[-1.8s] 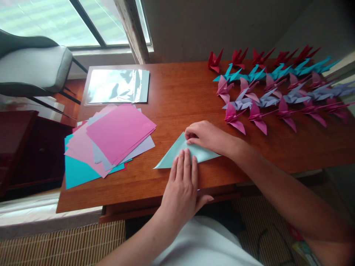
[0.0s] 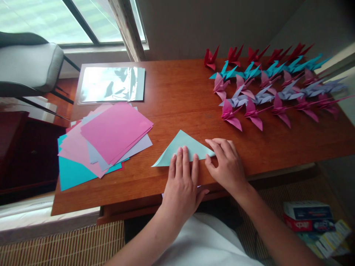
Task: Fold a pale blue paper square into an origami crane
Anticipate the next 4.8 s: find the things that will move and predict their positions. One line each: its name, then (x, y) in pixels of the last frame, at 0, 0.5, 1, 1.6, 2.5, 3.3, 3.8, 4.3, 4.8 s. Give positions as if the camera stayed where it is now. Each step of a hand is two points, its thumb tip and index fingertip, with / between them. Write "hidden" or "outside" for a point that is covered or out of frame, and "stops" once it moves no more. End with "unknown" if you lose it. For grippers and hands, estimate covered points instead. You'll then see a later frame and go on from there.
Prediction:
pale blue paper square: (183, 149) (184, 150) (182, 149) (182, 150) (182, 148) (185, 148) (187, 149) (186, 154) (184, 158)
left hand: (209, 189)/(197, 155) (207, 189)/(198, 155) (205, 188)/(196, 156) (188, 196)/(180, 165) (189, 193)/(181, 165) (196, 191)/(187, 161) (192, 190)/(188, 162) (168, 178)/(177, 165) (154, 180)/(173, 167)
right hand: (209, 155)/(205, 140) (221, 149)/(210, 138) (192, 145)/(183, 140) (192, 144)/(183, 140) (194, 143)/(187, 135) (195, 139)/(191, 131) (196, 143)/(193, 133) (189, 181)/(182, 176) (206, 162)/(191, 160)

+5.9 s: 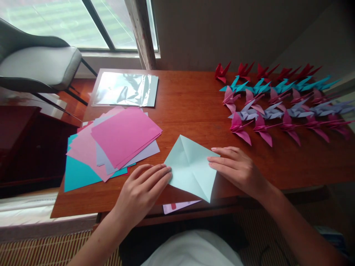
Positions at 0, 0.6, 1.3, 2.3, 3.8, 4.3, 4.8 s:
pale blue paper square: (192, 167) (190, 154) (186, 158) (186, 159) (192, 171) stops
left hand: (164, 181)/(174, 176) (176, 172)/(183, 154) (208, 192)/(199, 162) (207, 192)/(199, 162) (189, 158)/(187, 161) stops
right hand: (218, 167)/(209, 167) (209, 155)/(205, 151) (191, 146)/(192, 141) (185, 141)/(188, 139) (192, 154)/(191, 156) stops

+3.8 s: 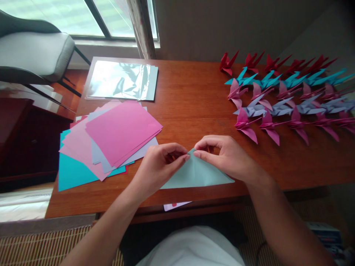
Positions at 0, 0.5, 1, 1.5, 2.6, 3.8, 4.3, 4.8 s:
pale blue paper square: (194, 171) (194, 172) (195, 172) (195, 172) (194, 171) (190, 156) (192, 153) (191, 152)
left hand: (191, 157)/(189, 160) (190, 158)/(189, 160) (191, 157)/(190, 160) (191, 157)/(190, 160) (190, 156)/(189, 159) (207, 180)/(198, 154) (195, 170)/(202, 164) (212, 199)/(202, 162)
right hand: (195, 153)/(193, 155) (194, 153)/(192, 155) (194, 153)/(192, 155) (194, 153)/(192, 155) (195, 153)/(193, 155) (193, 139)/(191, 142) (193, 136)/(192, 139) (193, 135)/(191, 137)

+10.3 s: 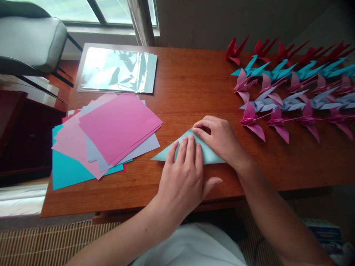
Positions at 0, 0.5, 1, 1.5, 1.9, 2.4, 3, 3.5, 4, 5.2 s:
left hand: (219, 177)/(199, 144) (216, 177)/(199, 143) (215, 177)/(200, 143) (215, 193)/(200, 159) (219, 209)/(204, 161) (217, 210)/(210, 163) (217, 204)/(203, 160) (216, 203)/(203, 160) (213, 201)/(202, 160) (177, 193)/(165, 162)
right hand: (194, 129)/(193, 132) (199, 132)/(193, 133) (197, 137)/(192, 139) (198, 137)/(194, 140) (198, 137)/(196, 140) (198, 136)/(193, 136) (206, 157)/(208, 138) (234, 161)/(229, 141) (202, 151)/(193, 140) (202, 150)/(192, 141)

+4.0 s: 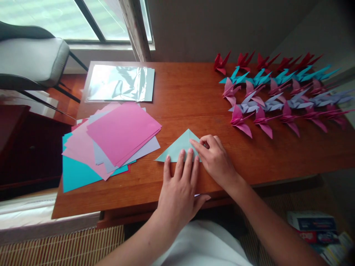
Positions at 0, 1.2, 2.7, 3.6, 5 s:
pale blue paper square: (189, 149) (188, 149) (190, 151) (197, 112) (184, 124)
left hand: (211, 194)/(198, 158) (178, 189)/(165, 160) (177, 189)/(167, 162) (175, 118)/(185, 119) (175, 124)/(174, 120)
right hand: (199, 150)/(189, 141) (198, 149)/(189, 142) (201, 146)/(195, 136) (195, 127)/(197, 129) (209, 117)/(199, 113)

